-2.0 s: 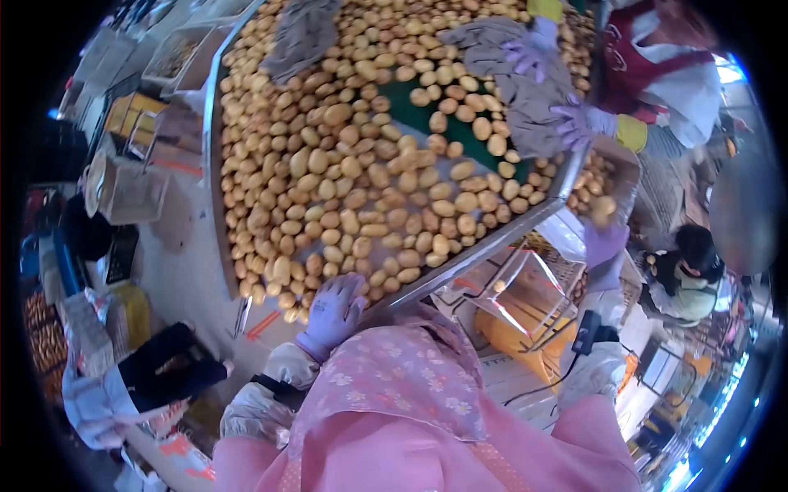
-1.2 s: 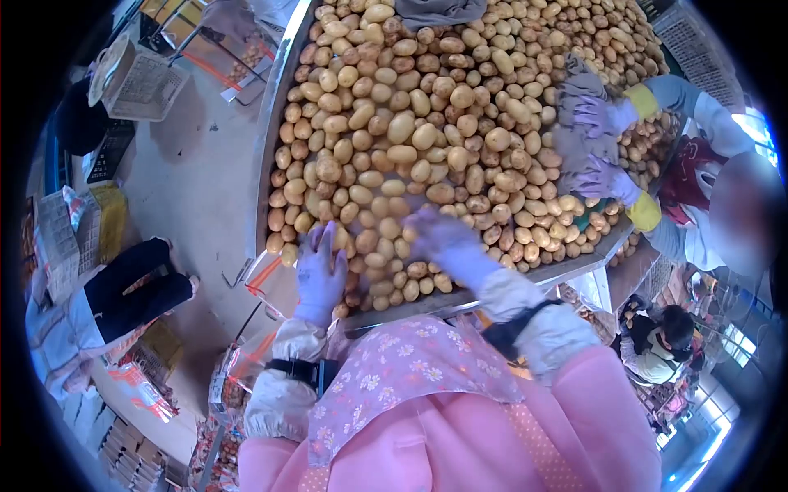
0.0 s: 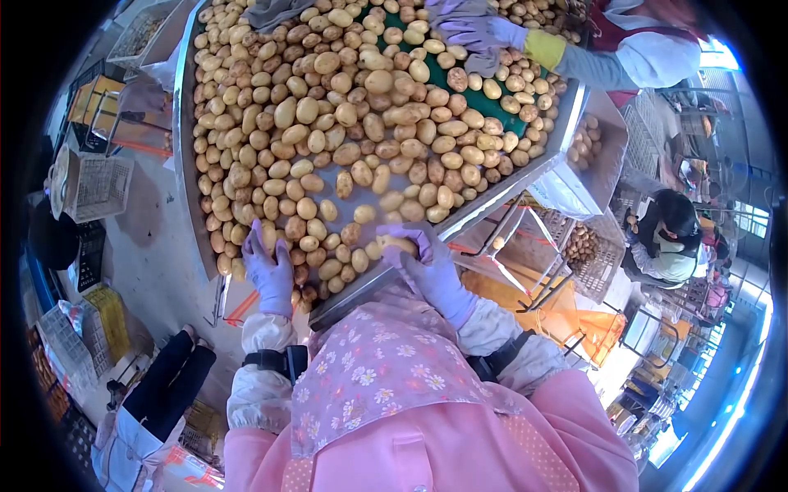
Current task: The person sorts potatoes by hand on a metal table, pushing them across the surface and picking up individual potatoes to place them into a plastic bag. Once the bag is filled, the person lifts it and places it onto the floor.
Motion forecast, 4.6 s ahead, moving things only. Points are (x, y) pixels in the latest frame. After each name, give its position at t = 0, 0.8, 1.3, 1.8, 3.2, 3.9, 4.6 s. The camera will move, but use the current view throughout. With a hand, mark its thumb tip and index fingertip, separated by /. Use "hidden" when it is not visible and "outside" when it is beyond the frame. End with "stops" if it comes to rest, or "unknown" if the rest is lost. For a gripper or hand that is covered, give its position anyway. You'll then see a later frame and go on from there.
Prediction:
left hand: (281, 244)/(256, 223) (303, 238)/(280, 212) (313, 315)/(313, 289) (283, 260)/(276, 240) (255, 240)/(247, 219) (319, 271)/(318, 249) (266, 226)/(253, 198)
right hand: (387, 253)/(391, 230) (540, 263)/(551, 246) (368, 238)/(344, 215) (335, 193)/(333, 161) (537, 257)/(548, 245) (355, 239)/(335, 219) (358, 221)/(345, 208)

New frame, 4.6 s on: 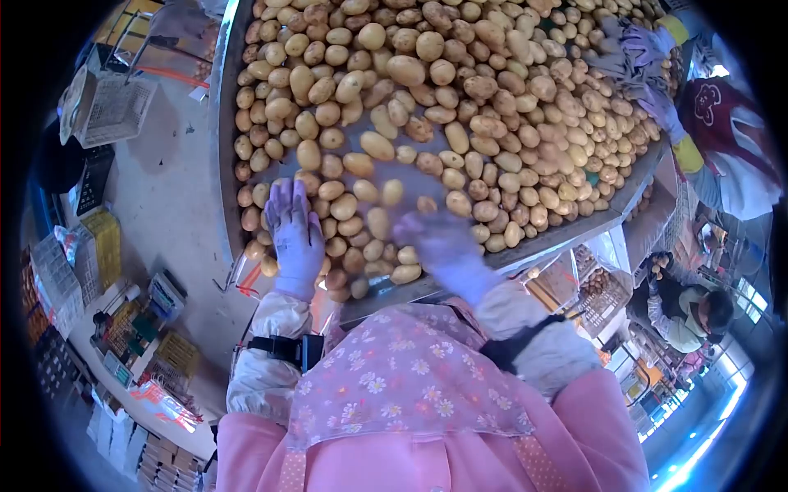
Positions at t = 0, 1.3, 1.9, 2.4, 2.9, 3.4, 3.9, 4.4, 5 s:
handful of small potatoes: hidden (507, 303) (549, 330) (508, 285) hidden hidden hidden hidden hidden
left hand: (316, 217)/(306, 183) (389, 289)/(383, 264) (444, 307)/(444, 276) (432, 296)/(435, 273) (399, 259)/(410, 232) (317, 209)/(315, 179) (256, 206)/(252, 179) (362, 254)/(350, 222) (348, 264)/(336, 245)
right hand: (421, 234)/(411, 217) (517, 286)/(503, 280) (557, 312)/(553, 296) (514, 298)/(507, 281) (473, 263)/(480, 244) (542, 244)/(546, 228) (504, 235)/(506, 219) (452, 225)/(473, 190) (372, 257)/(361, 217)

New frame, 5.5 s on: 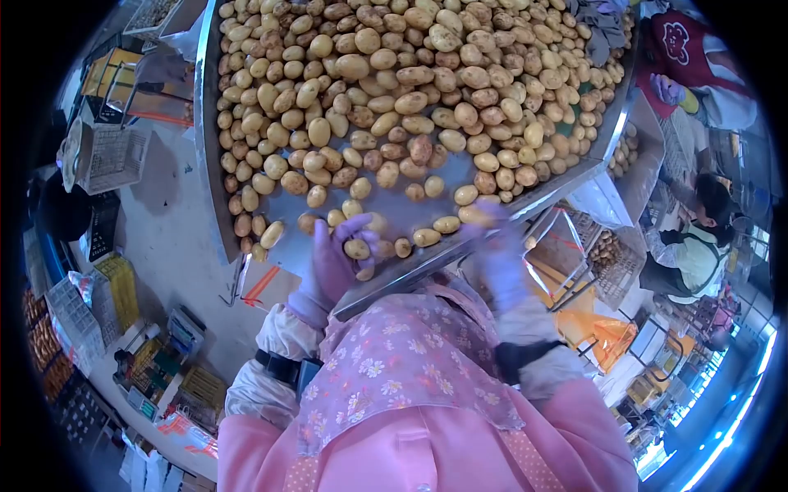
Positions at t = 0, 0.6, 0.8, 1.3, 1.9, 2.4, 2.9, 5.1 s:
left hand: (318, 218)/(368, 220) (373, 241)/(380, 231) (275, 184)/(264, 164) (351, 275)/(358, 248) (347, 183)/(358, 164) (379, 261)/(388, 236) (346, 285)/(343, 276) (359, 247)/(348, 217)
right hand: (489, 235)/(496, 214) (472, 234)/(471, 220) (620, 257)/(626, 250) (392, 225)/(383, 196) (446, 212)/(443, 184) (491, 203)/(482, 204) (354, 214)/(348, 204) (420, 201)/(418, 165)

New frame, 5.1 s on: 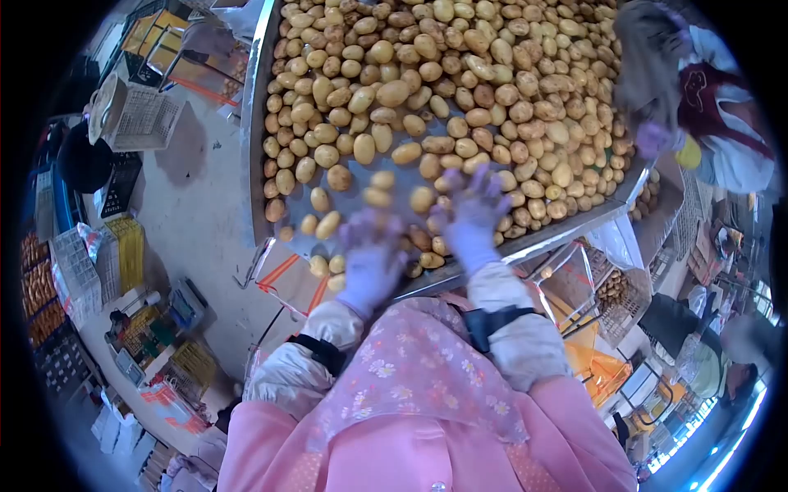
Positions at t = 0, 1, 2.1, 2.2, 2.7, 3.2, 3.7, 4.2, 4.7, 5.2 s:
left hand: (390, 252)/(385, 222) (341, 242)/(337, 215) (379, 273)/(387, 245) (366, 279)/(374, 251) (338, 269)/(337, 241) (385, 271)/(391, 254) (347, 241)/(331, 232) (319, 198)/(334, 212) (428, 248)/(439, 227) (397, 274)/(401, 238)
right hand: (455, 217)/(459, 184) (476, 234)/(464, 221) (445, 225)/(430, 196) (473, 195)/(463, 168) (401, 161)/(403, 148) (637, 286)/(651, 281) (421, 254)/(402, 223) (389, 206)/(382, 169) (580, 257)/(587, 245) (412, 213)/(429, 178)

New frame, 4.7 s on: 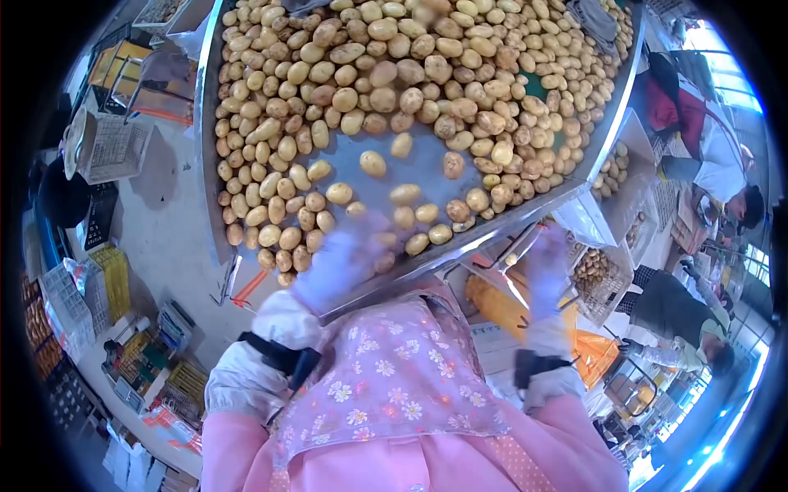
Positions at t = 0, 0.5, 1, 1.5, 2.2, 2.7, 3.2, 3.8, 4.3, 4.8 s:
left hand: (371, 250)/(379, 229) (351, 278)/(349, 243) (246, 142)/(234, 126) (323, 282)/(330, 256) (331, 238)/(326, 212) (309, 231)/(307, 207) (275, 214)/(262, 188) (242, 189)/(236, 174) (278, 221)/(273, 207) (382, 236)/(392, 228)
right hand: (539, 242)/(545, 228) (358, 217)/(371, 181) (298, 174)/(286, 139) (399, 228)/(384, 187) (413, 228)/(416, 197) (525, 231)/(539, 208) (369, 80)/(381, 50) (351, 212)/(332, 199) (360, 251)/(352, 238) (514, 279)/(524, 259)

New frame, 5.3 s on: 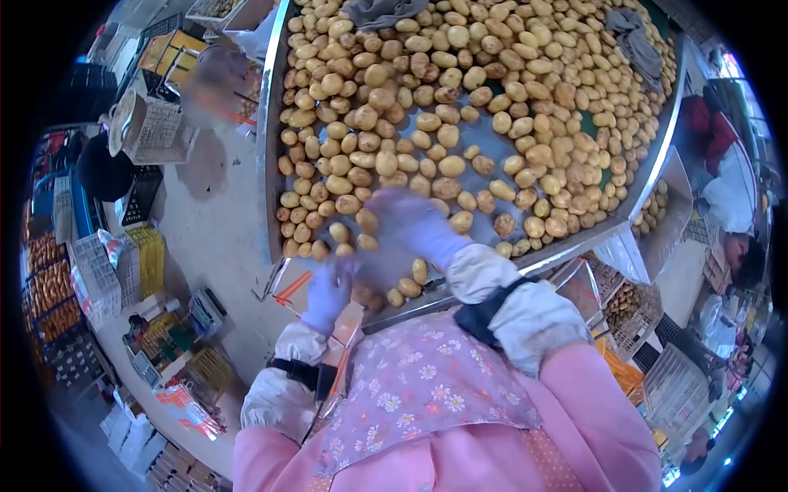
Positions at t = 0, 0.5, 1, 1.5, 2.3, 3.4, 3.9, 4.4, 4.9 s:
large blemished potato: (446, 188) (446, 188) (503, 243) (678, 331) (592, 287) (569, 305) (506, 311) (488, 307) (492, 304)
brown blemished potato: (465, 245) (482, 222) hidden hidden (584, 324) (567, 342) hidden hidden hidden
left hand: (349, 273)/(345, 258) (374, 210)/(373, 198) (324, 201)/(320, 180) (341, 228)/(345, 214) (368, 246)/(376, 232) (398, 268)/(411, 251) (509, 341)/(530, 288) (491, 334)/(506, 299) (482, 326)/(499, 296)
right hand: (383, 217)/(372, 206) (477, 222)/(476, 211) (495, 250)/(508, 230) (677, 338)/(687, 328) (621, 296)/(605, 274) (604, 305)/(581, 300) (553, 302)/(519, 294) (519, 303)/(503, 286) (514, 329)/(511, 291)

